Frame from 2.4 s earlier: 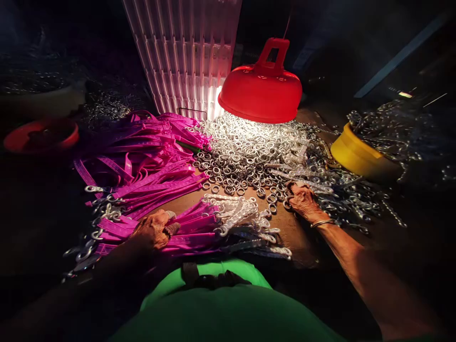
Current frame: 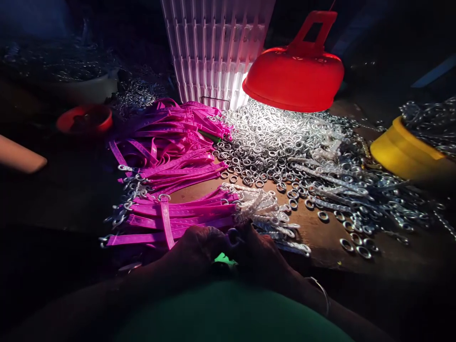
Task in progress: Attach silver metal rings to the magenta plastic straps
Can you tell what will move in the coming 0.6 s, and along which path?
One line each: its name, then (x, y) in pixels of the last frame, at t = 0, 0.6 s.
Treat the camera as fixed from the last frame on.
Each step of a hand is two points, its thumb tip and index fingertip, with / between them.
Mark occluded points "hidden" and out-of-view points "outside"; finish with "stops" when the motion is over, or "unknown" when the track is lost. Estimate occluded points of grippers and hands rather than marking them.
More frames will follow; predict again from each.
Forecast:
left hand: (234, 240)/(232, 257) (235, 247)/(219, 264)
right hand: (230, 255)/(226, 228) (241, 266)/(221, 242)

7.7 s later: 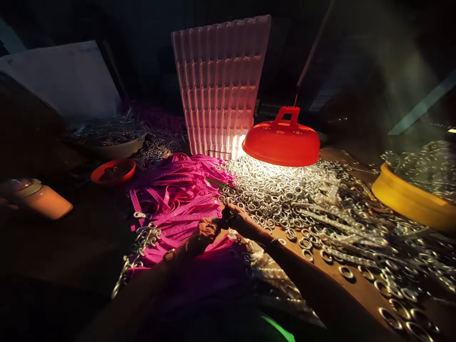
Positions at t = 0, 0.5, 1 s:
magenta strap with metal hook: (191, 236) (185, 238) (176, 275)
right hand: (224, 215)/(228, 217) (229, 257)/(224, 242) (231, 299)/(229, 287)

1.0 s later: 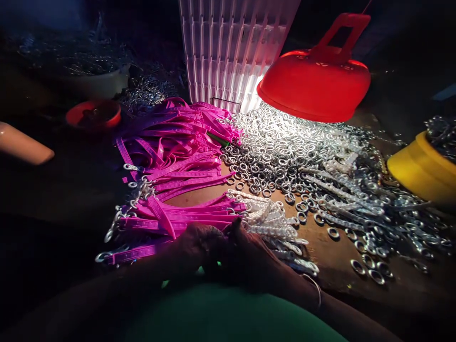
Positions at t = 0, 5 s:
magenta strap with metal hook: (170, 228) (187, 184)
left hand: (234, 242)/(228, 254) (229, 165)/(230, 172)
right hand: (225, 251)/(224, 240) (232, 161)/(232, 162)

